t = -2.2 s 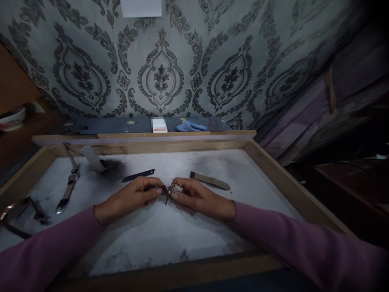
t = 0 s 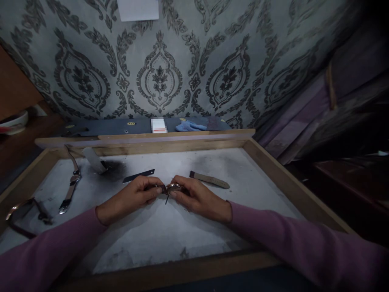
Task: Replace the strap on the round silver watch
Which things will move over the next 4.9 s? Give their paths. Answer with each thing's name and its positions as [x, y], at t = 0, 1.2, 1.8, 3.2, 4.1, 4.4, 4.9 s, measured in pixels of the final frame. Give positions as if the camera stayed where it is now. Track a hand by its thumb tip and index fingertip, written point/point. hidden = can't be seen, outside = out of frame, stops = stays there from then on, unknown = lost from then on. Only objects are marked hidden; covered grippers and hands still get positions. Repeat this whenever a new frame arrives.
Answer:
round silver watch case: [174, 187] [175, 186] [174, 187] [174, 188] [178, 189] [178, 189] [200, 167]
leather strap half with buckle: [163, 189] [163, 189] [158, 189] [159, 191] [162, 192] [162, 192] [175, 167]
left hand: [166, 190]/[166, 198] [166, 192]/[165, 201] [166, 191]/[172, 201] [166, 192]/[168, 203] [168, 195]/[166, 191] [170, 195]/[166, 191] [164, 180]/[165, 180]
right hand: [170, 194]/[176, 197] [170, 193]/[176, 196] [169, 191]/[175, 196] [169, 192]/[173, 197] [165, 199]/[171, 198] [165, 200]/[171, 199] [187, 169]/[191, 174]

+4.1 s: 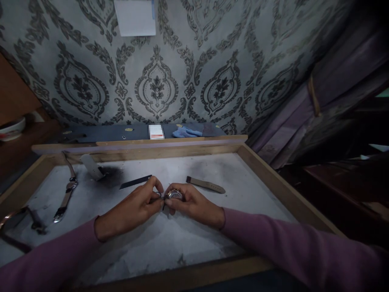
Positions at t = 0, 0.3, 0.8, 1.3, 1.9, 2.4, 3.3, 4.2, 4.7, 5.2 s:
round silver watch case: [174, 195] [175, 194] [196, 173] [200, 172] [189, 185] [183, 193] [176, 203] [176, 201] [177, 197] [176, 197]
leather strap half with buckle: [159, 198] [159, 198] [172, 173] [175, 171] [164, 190] [158, 200] [152, 213] [152, 213] [155, 208] [157, 207]
thin metal pin tool: hidden hidden [174, 186] [182, 190] [153, 176] [158, 186] [158, 194] [156, 184] [157, 192] [160, 198]
left hand: [165, 200]/[163, 197] [166, 200]/[163, 197] [161, 185]/[162, 186] [171, 188]/[172, 193] [150, 179]/[151, 179] [154, 184]/[154, 187] [155, 190]/[153, 188] [156, 190]/[155, 199] [151, 195]/[156, 201] [149, 201]/[154, 208]
right hand: [162, 205]/[168, 203] [162, 206]/[168, 204] [183, 174]/[187, 179] [184, 176]/[188, 178] [173, 192]/[178, 191] [168, 201]/[173, 200] [167, 211]/[169, 212] [168, 211]/[170, 211] stops

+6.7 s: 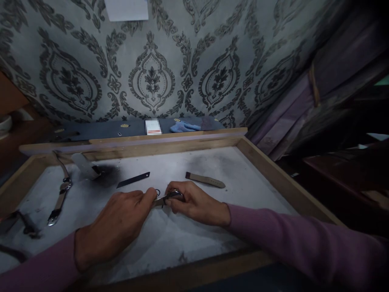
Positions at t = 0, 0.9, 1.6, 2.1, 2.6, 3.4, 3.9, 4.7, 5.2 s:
left hand: [141, 204]/[150, 211] [142, 205]/[152, 210] [151, 195]/[155, 201] [156, 197]/[159, 201] [154, 196]/[160, 200] [153, 199]/[160, 202] [152, 200]/[160, 203] [154, 199]/[158, 203] [155, 201]/[154, 209]

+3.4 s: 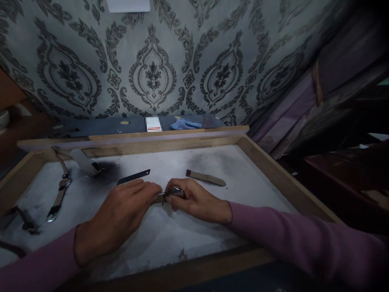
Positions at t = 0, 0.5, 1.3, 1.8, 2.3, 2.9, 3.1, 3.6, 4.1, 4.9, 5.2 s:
round silver watch case: [175, 191] [176, 191] [176, 191] [175, 191] [175, 192] [175, 195] [175, 195] [175, 196] [175, 197] [173, 201] [173, 201]
leather strap half with buckle: [158, 200] [158, 199] [158, 198] [159, 200] [159, 200] [159, 203] [160, 203] [161, 203] [160, 205] [160, 208] [159, 208]
left hand: [154, 196]/[160, 199] [153, 197]/[160, 201] [154, 196]/[159, 201] [155, 198]/[154, 206] [152, 198]/[152, 209] [154, 201]/[152, 213] [155, 201]/[155, 210] [157, 201]/[162, 203] [149, 200]/[155, 212] stops
right hand: [167, 201]/[168, 202] [168, 200]/[168, 201] [167, 200]/[168, 201] [167, 201]/[168, 202] [167, 201]/[168, 202] [169, 203]/[168, 204] [169, 203]/[168, 205] [167, 204]/[170, 206] [167, 206]/[168, 208] [167, 209]/[166, 212] [168, 208]/[164, 211]

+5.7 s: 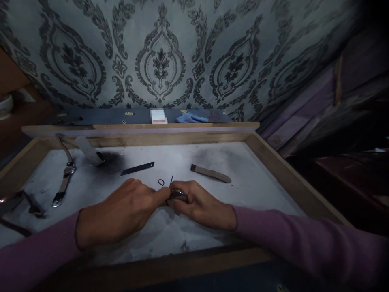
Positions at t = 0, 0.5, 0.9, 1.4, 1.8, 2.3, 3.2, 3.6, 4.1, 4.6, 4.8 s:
left hand: [154, 198]/[160, 209] [164, 196]/[162, 208] [163, 194]/[162, 203] [164, 190]/[160, 200] [164, 191]/[162, 199] [164, 192]/[163, 203] [160, 191]/[160, 203] [161, 193]/[160, 207] [157, 197]/[163, 207] [156, 198]/[161, 209] [159, 197]/[159, 210]

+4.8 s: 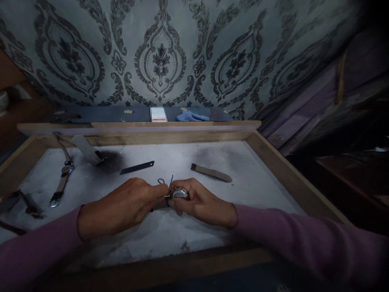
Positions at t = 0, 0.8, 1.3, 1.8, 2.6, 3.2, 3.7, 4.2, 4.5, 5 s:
round silver watch case: [180, 193] [177, 198] [177, 193] [178, 190] [190, 172] [177, 189] [176, 193] [178, 189] [182, 185] [178, 186]
leather strap half with buckle: [160, 204] [155, 210] [162, 201] [161, 196] [164, 173] [158, 191] [160, 195] [160, 194] [163, 191] [163, 190]
left hand: [159, 198]/[159, 210] [162, 201]/[160, 214] [155, 195]/[158, 207] [160, 191]/[157, 202] [148, 181]/[151, 180] [161, 193]/[162, 199] [161, 196]/[164, 203] [161, 195]/[161, 203] [162, 194]/[163, 198] [162, 193]/[162, 197]
right hand: [169, 205]/[175, 207] [171, 208]/[173, 212] [169, 201]/[168, 204] [171, 195]/[171, 197] [179, 176]/[182, 179] [170, 193]/[172, 196] [169, 195]/[170, 199] [175, 195]/[171, 191] [177, 190]/[173, 190] [175, 189]/[172, 189]

